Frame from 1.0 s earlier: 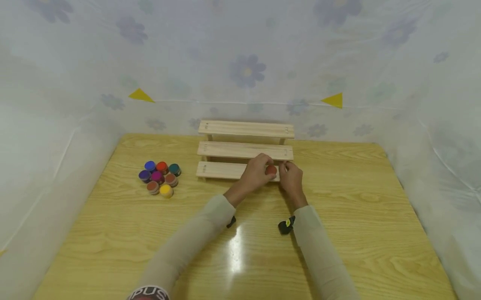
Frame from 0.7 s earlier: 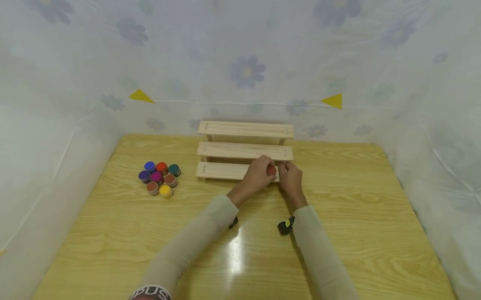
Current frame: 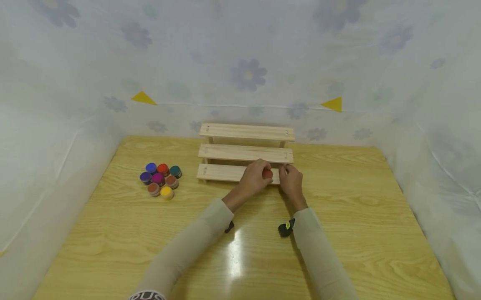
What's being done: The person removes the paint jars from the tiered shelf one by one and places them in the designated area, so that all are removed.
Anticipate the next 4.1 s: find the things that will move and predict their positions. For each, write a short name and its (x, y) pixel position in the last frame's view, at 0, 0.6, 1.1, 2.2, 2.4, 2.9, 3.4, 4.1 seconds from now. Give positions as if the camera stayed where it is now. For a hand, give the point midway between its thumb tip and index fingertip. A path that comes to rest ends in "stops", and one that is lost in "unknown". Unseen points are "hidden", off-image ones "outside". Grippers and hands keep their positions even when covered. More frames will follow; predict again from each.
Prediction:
reddish-brown paint jar: (268, 174) (244, 172) (217, 168) (158, 172) (148, 177) (136, 183) (139, 187) (141, 188)
left hand: (275, 175) (251, 173) (225, 166) (164, 171) (154, 174) (142, 181) (143, 186) (144, 186)

